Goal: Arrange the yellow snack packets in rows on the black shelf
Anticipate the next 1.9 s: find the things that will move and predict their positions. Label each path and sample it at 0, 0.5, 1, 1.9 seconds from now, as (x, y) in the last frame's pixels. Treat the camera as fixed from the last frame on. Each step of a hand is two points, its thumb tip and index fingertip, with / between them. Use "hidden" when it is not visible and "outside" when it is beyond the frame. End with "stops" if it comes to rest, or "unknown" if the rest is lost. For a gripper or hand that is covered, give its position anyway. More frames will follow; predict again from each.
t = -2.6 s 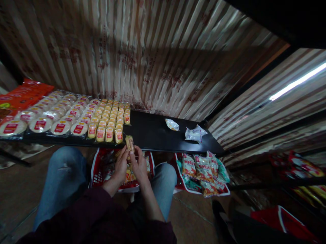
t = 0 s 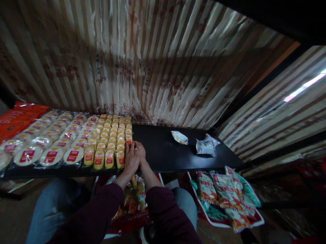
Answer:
right hand: (134, 148)/(131, 144) (135, 145)/(133, 142) (138, 136)/(135, 134) (136, 130)/(130, 130)

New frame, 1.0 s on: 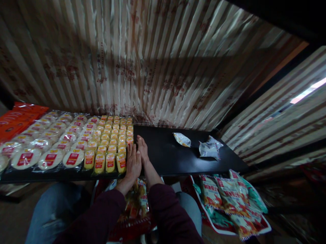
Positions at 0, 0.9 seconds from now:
right hand: (140, 139)/(137, 136) (138, 132)/(132, 131)

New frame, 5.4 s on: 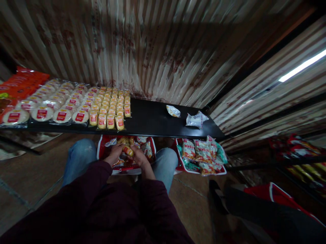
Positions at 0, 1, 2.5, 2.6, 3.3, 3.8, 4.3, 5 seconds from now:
yellow snack packet with red label: (128, 151) (132, 149) (131, 149) (131, 148) (131, 145) (133, 146) (134, 137) (134, 122)
right hand: (132, 145)/(129, 147) (134, 147)/(133, 149) (136, 145)/(134, 148) (135, 146)/(133, 147) (127, 152)/(129, 155) (131, 151)/(132, 145) (134, 142)/(134, 137) (135, 127)/(134, 124)

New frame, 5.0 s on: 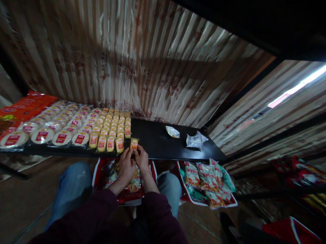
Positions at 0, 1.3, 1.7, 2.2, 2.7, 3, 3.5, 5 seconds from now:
yellow snack packet with red label: (134, 144) (129, 136) stops
left hand: (131, 160)/(133, 150) (133, 144)/(133, 140) (133, 144)/(132, 138) (133, 144)/(132, 139) (135, 146)/(134, 140) (133, 154)/(134, 147) (120, 162)/(125, 152) (116, 176)/(121, 167)
right hand: (135, 150)/(134, 146) (132, 142)/(131, 136) (131, 141)/(129, 134) (132, 142)/(130, 138) (133, 144)/(131, 140) (133, 148)/(130, 144) (126, 147)/(123, 144) (122, 176)/(120, 170)

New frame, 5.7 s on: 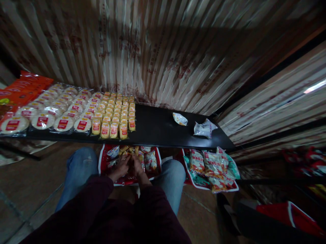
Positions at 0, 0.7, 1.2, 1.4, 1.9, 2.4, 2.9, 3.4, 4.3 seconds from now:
yellow snack packet with red label: hidden (129, 158) (125, 158) (123, 158) (121, 160) (122, 158) (122, 160) (122, 159) (130, 157)
left hand: (126, 167)/(131, 157) (121, 169)/(126, 160) (123, 167)/(124, 159) (123, 168)/(123, 160) (125, 168)/(122, 160) (124, 169)/(124, 164) (121, 168)/(122, 162) (121, 166)/(121, 159) (124, 169)/(128, 161)

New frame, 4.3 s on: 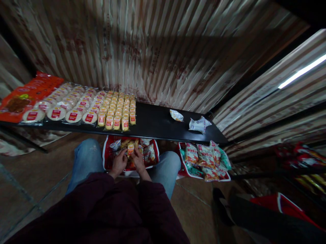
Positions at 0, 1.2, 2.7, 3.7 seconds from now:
yellow snack packet with red label: (131, 149) (136, 123) (134, 123) (133, 122)
left hand: (126, 157)/(129, 150) (134, 136)/(136, 127) (135, 135)/(135, 126) (126, 159)/(129, 155)

